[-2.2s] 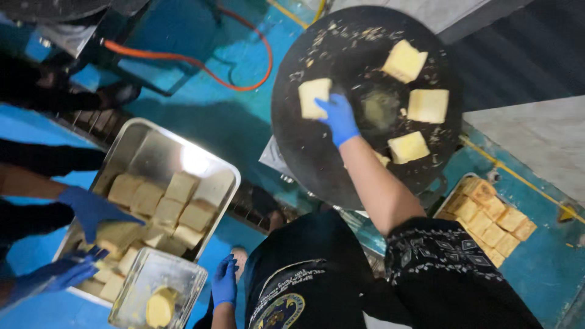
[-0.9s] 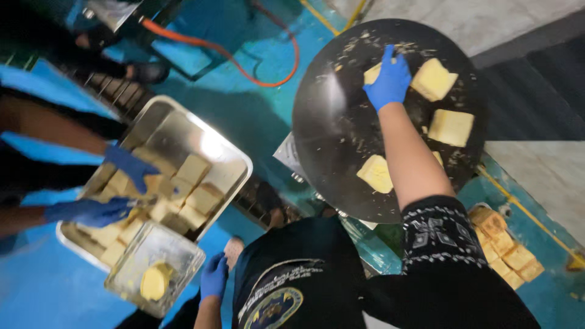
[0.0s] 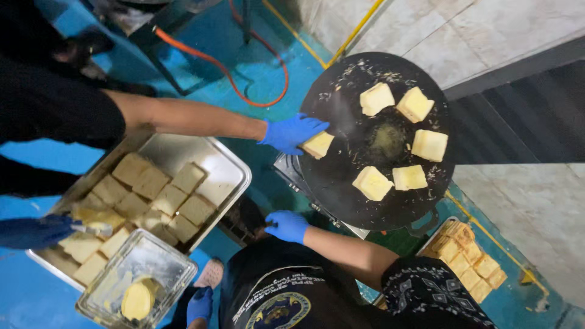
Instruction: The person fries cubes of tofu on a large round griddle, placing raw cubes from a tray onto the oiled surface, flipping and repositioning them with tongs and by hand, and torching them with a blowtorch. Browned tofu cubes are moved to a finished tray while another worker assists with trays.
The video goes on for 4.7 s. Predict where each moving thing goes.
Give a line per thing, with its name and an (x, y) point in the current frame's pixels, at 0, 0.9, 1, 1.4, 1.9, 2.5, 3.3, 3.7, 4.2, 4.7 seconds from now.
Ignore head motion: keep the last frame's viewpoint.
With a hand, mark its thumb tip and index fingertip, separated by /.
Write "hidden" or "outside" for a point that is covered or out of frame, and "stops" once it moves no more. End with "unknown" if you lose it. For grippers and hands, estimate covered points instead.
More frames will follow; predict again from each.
buttered tofu cube: (317, 144) (310, 132) (310, 133) (313, 139) (330, 147) (340, 116) stops
left hand: (213, 280)/(213, 285) (218, 246)/(213, 244) (217, 251)/(213, 248) (221, 241)/(217, 236) (209, 250)/(205, 246) (208, 260)/(205, 255) (237, 213)/(239, 211) (250, 223)/(248, 227) (286, 226)/(280, 224) (299, 224)/(296, 221)
right hand: (265, 229)/(266, 220) (309, 149)/(328, 110) (310, 149)/(329, 112) (310, 148)/(323, 132) (322, 160)/(355, 138) (321, 125)/(363, 115) (305, 206)/(297, 191) (314, 217)/(312, 218) (373, 247)/(369, 244) (371, 237)/(364, 231)

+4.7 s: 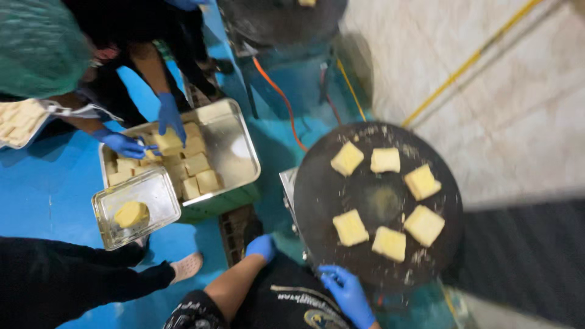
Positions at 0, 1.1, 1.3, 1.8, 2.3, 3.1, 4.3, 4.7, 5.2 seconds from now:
tofu cube with a brown edge: hidden (201, 135) (201, 135) (201, 135) (201, 135) (332, 200) (327, 196) stops
left hand: (274, 243)/(274, 241) (251, 250)/(247, 249) (259, 245)/(256, 243) (274, 241)/(270, 238) (276, 225)/(267, 208) (321, 215)/(329, 179) (267, 273)/(270, 269) (221, 256)/(221, 249) (213, 271)/(211, 265)
right hand: (324, 278)/(321, 271) (323, 261)/(318, 254) (322, 265)/(318, 258) (334, 271)/(329, 264) (320, 279)/(317, 269) (329, 326)/(343, 317) outside outside outside

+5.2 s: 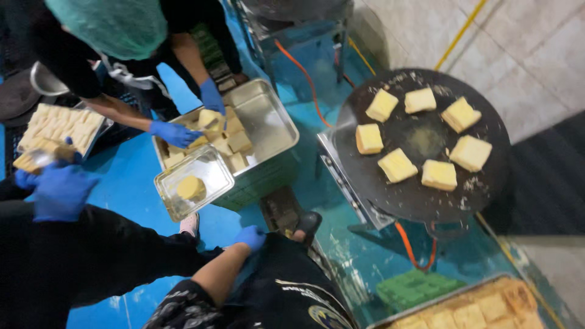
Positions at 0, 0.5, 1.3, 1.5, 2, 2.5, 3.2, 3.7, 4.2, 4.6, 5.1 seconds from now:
small buttered tofu cube: (439, 175) (439, 175) (439, 175) (439, 175) (439, 175) (439, 175) (439, 175) (439, 175) (439, 175) (455, 171) (438, 185)
buttered tofu cube: (397, 165) (397, 165) (397, 165) (397, 165) (397, 165) (396, 166) (390, 183) (393, 183) (391, 178) stops
metal tongs: (429, 326) (415, 298) (389, 225) (393, 223) (396, 217) (389, 205) (396, 224) (423, 238) (443, 232) (470, 208) (447, 229)
left hand: (267, 235)/(264, 232) (320, 213)/(322, 209) (379, 189)/(382, 163) (384, 190)/(391, 167) (380, 194)/(390, 174) (371, 192)/(377, 184) (376, 191)/(377, 185) (368, 186)/(378, 176) (425, 190)/(434, 172) (417, 168)/(425, 149) (412, 193)/(422, 179)
right hand: (430, 292)/(433, 300) (407, 293)/(400, 291) (389, 232)/(383, 236) (395, 229)/(386, 232) (392, 230)/(389, 229) (376, 240)/(404, 229) (388, 241)/(387, 240) (416, 256)/(416, 253) (441, 243)/(433, 245) (466, 244)/(486, 229) (451, 272)/(469, 245)

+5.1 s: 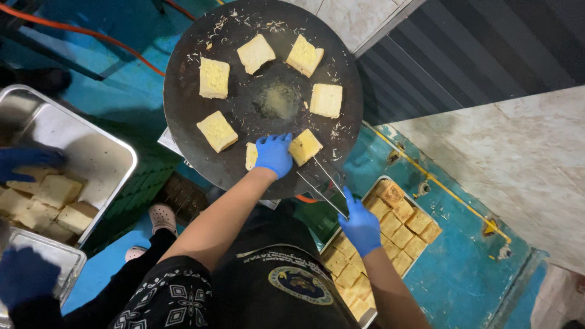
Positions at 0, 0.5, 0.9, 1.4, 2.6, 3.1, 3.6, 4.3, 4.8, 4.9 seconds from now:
buttered tofu cube: (304, 56) (304, 56) (304, 56) (304, 56) (304, 56) (304, 56) (304, 56) (311, 28) (306, 56) (306, 56)
metal tongs: (325, 186) (321, 188) (367, 147) (368, 116) (357, 117) (348, 93) (354, 88) (349, 58) (353, 80) (358, 81)
left hand: (287, 155)/(290, 134) (292, 155)/(295, 137) (296, 200)/(299, 187) (277, 209)/(277, 196) (288, 205)/(290, 193) (283, 211)/(284, 199) (275, 208)/(274, 195) (275, 203)/(274, 192) stops
right hand: (340, 216)/(347, 188) (326, 211)/(325, 202) (372, 156)/(368, 158) (372, 119)/(368, 123) (364, 136)/(369, 119) (358, 98)/(351, 92) (360, 90)/(356, 97) (354, 74)/(357, 55) (371, 91)/(361, 68) (370, 101)/(369, 74)

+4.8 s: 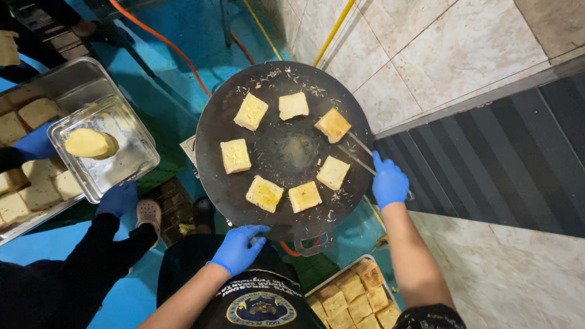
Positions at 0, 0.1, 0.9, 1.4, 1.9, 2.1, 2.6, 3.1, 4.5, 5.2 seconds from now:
pale tofu cube with a ragged edge: (293, 106) (293, 106) (292, 106) (313, 90) (297, 111) stops
metal tongs: (366, 159) (370, 161) (304, 144) (322, 131) (308, 149) (307, 146) (290, 152) (293, 138) (288, 166) (283, 166)
left hand: (263, 240)/(266, 229) (262, 240)/(266, 229) (234, 240)/(237, 229) (225, 232)/(230, 222) (212, 223)/(218, 211) (211, 223)/(217, 212) (213, 223)/(218, 211) (198, 224)/(203, 211) (214, 205)/(218, 195) (226, 152)/(224, 144)
right hand: (379, 173)/(376, 151) (376, 182)/(382, 159) (301, 144)/(297, 147) (327, 150)/(335, 130) (315, 173)/(323, 151) (320, 164)/(322, 142) (294, 160)/(294, 159) (296, 139)/(294, 146) (299, 181)/(299, 175) (295, 177)/(292, 167)

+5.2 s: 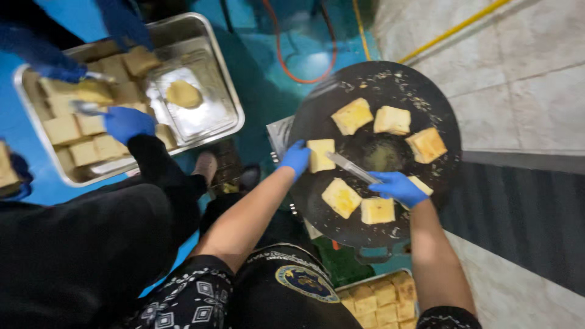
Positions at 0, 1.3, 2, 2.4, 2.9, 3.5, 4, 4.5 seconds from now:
buttered tofu cube: (341, 197) (348, 205) stops
metal tongs: (359, 172) (397, 269) outside outside outside stops
left hand: (310, 145)/(306, 134) (353, 210)/(357, 210) (284, 250)/(283, 246) (275, 292)/(277, 294) outside outside outside outside
right hand: (372, 189)/(368, 175) (372, 286)/(383, 291) outside outside outside outside outside outside

